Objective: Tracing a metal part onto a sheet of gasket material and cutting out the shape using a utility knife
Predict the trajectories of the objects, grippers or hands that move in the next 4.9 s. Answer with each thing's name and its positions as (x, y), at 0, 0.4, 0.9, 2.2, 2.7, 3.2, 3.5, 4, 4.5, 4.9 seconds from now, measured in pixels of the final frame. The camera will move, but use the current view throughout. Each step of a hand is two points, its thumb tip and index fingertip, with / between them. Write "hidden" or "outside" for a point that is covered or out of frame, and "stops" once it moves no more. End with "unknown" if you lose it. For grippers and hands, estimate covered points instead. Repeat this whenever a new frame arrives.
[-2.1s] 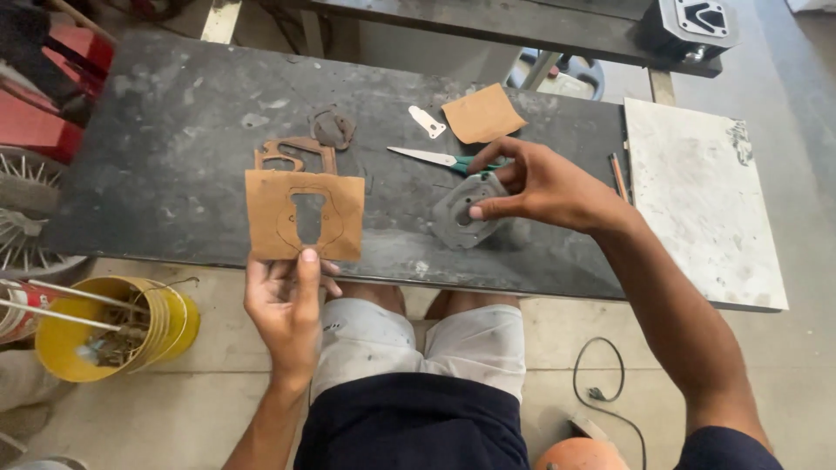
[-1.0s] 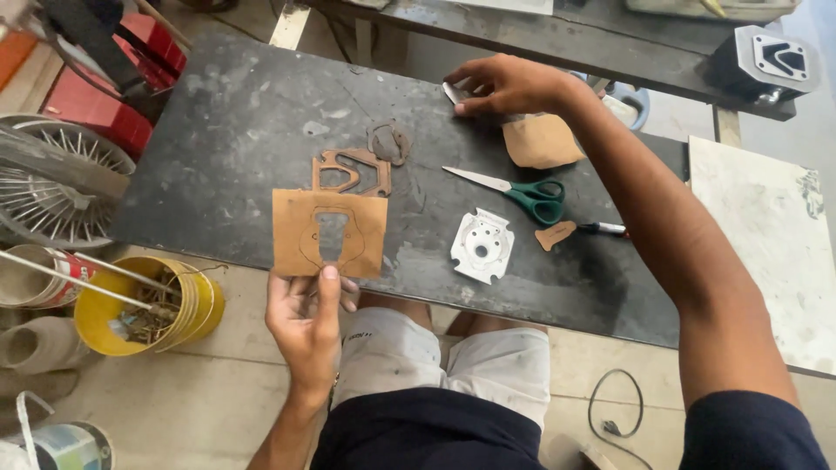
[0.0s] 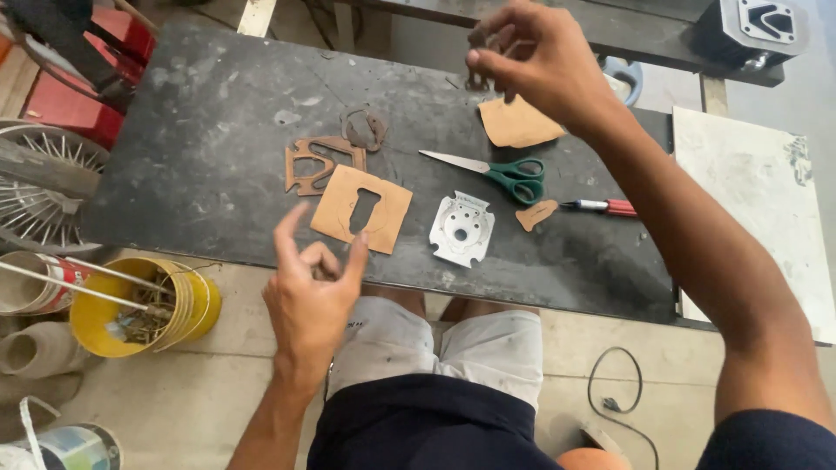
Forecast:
small thin metal reed: (477, 72) (538, 225) (525, 258) hidden hidden hidden hidden hidden hidden hidden
left hand: (364, 239)/(307, 208) (454, 267)/(478, 194) (458, 218)/(475, 190) (458, 215)/(457, 185) (459, 213)/(455, 183) (455, 212)/(454, 182) (462, 224)/(449, 167) (457, 235)/(448, 190) stops
right hand: (467, 60)/(473, 47) (557, 231)/(562, 216) (537, 271)/(535, 253) (471, 216)/(481, 199) (468, 222)/(479, 200) (470, 215)/(477, 199) stops

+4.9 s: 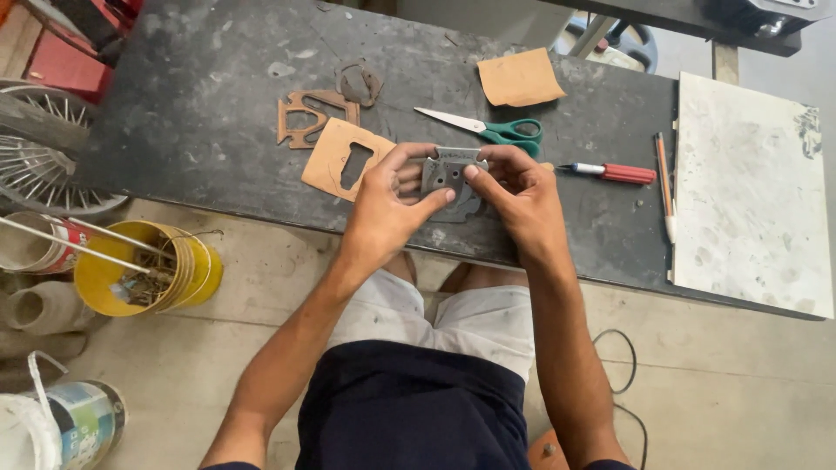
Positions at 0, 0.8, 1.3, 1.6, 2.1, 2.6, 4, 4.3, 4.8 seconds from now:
tan gasket sheet with central cutout: (350, 161) (350, 161) (350, 161) (350, 161) (350, 161) (350, 161) (497, 225) (503, 223) (517, 218)
silver metal valve plate: (453, 185) (452, 185) (451, 187) (452, 186) (450, 187) (341, 222) (477, 200) (496, 212) (511, 215)
left hand: (451, 196)/(440, 151) (450, 198)/(437, 152) (449, 197)/(436, 155) (450, 197)/(437, 154) (450, 197)/(435, 156) (347, 234)/(308, 197) (484, 229)/(464, 179) (497, 232)/(485, 178) (510, 230)/(499, 184)
right hand: (469, 172)/(474, 157) (466, 171)/(475, 158) (464, 173)/(474, 158) (465, 172)/(474, 157) (470, 163)/(484, 141) (389, 153)/(396, 138) (504, 218)/(502, 193) (514, 206)/(510, 198) (531, 196)/(516, 191)

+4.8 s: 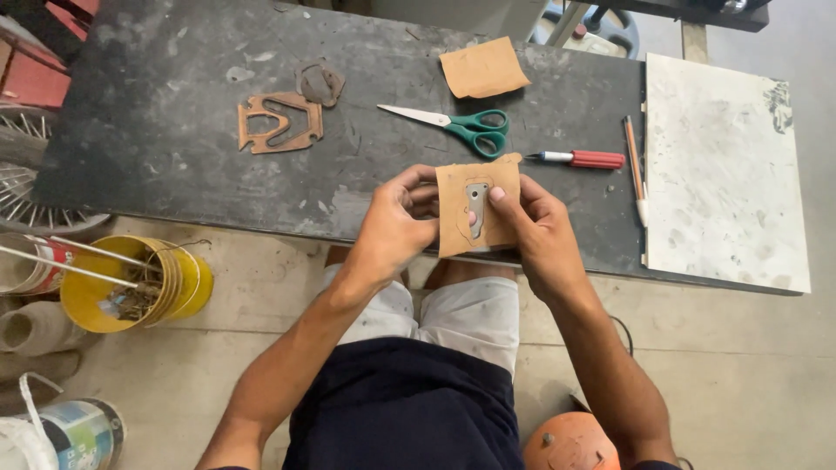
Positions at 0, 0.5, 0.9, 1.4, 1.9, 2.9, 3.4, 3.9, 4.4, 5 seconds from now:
left hand: (473, 221)/(461, 176) (475, 223)/(461, 180) (443, 186)/(463, 174) (485, 200)/(472, 182) (478, 207)/(467, 181) (473, 181)/(473, 185) stops
right hand: (492, 186)/(479, 181) (481, 193)/(478, 182) (486, 188)/(486, 178) (481, 194)/(485, 181) (462, 209)/(474, 193) (464, 213)/(476, 189) (463, 214)/(477, 192) (464, 215)/(477, 196) (485, 191)/(484, 194) (468, 213)/(479, 186)

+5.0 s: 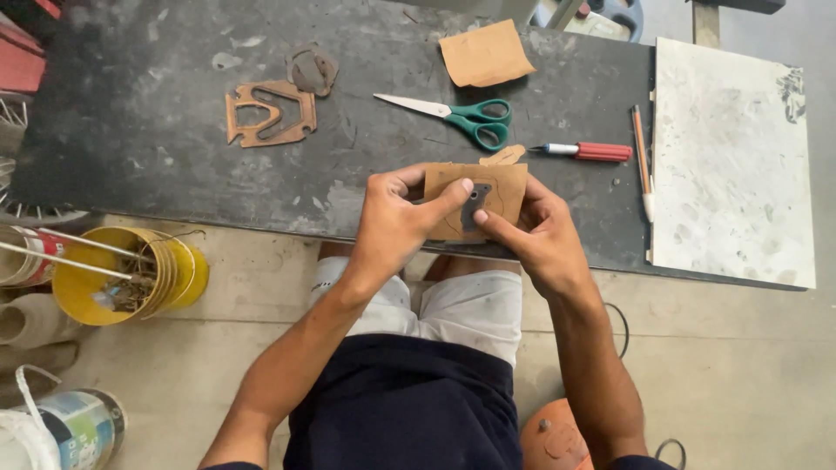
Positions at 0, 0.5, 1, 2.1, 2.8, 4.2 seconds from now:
right hand: (469, 212)/(480, 183) (468, 226)/(477, 179) (450, 223)/(475, 176) (485, 214)/(482, 177) (485, 212)/(482, 176) (490, 205)/(483, 173)

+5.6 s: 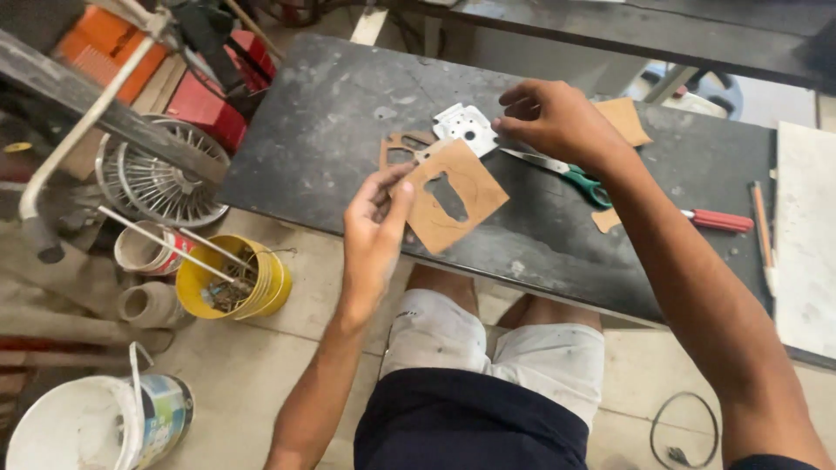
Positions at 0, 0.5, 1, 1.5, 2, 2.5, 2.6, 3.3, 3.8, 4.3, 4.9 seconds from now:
tan gasket sheet with central cutout: (448, 196) (515, 234) (567, 254) (571, 242) (565, 246) (560, 247) (562, 247) (575, 261) stops
red-handled utility knife: (712, 218) (712, 218) (745, 206) (744, 222) (686, 199) (647, 200) (663, 192) (642, 219) (640, 219) (639, 221) (665, 215)
left hand: (408, 184)/(413, 170) (499, 268)/(485, 226) (544, 307)/(533, 246) (608, 301)/(593, 277) (580, 289)/(589, 241) (572, 293)/(587, 250) (576, 292)/(588, 249) (589, 325)/(597, 253) (590, 316)/(595, 254) (590, 317)/(596, 254) (589, 323)/(596, 255)
right hand: (496, 126)/(503, 111) (653, 222)/(654, 195) (747, 217)/(757, 198) (721, 225)/(730, 216) (637, 226)/(652, 196) (616, 226)/(609, 217) (628, 220)/(620, 219) (607, 236)/(600, 238) (606, 238)/(597, 239) (605, 239)/(597, 239) (621, 230)/(617, 238)

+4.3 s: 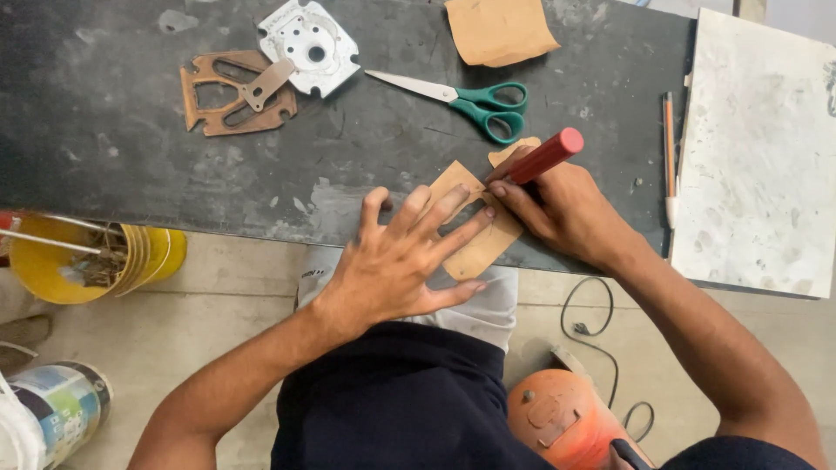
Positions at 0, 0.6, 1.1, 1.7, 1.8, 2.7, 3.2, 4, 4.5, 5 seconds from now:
red-handled utility knife: (534, 161) (562, 151) (539, 162) (532, 165) (523, 173) (540, 161) (537, 161) (548, 159) (543, 160) (538, 170)
right hand: (499, 185)/(492, 184) (515, 173)/(513, 181) (500, 185)/(496, 187) (494, 190)/(508, 197) (488, 198)/(494, 199) (502, 189)/(500, 192) (498, 189)/(502, 190) (504, 189)/(505, 195) (502, 189)/(504, 193) (501, 196)/(502, 205)

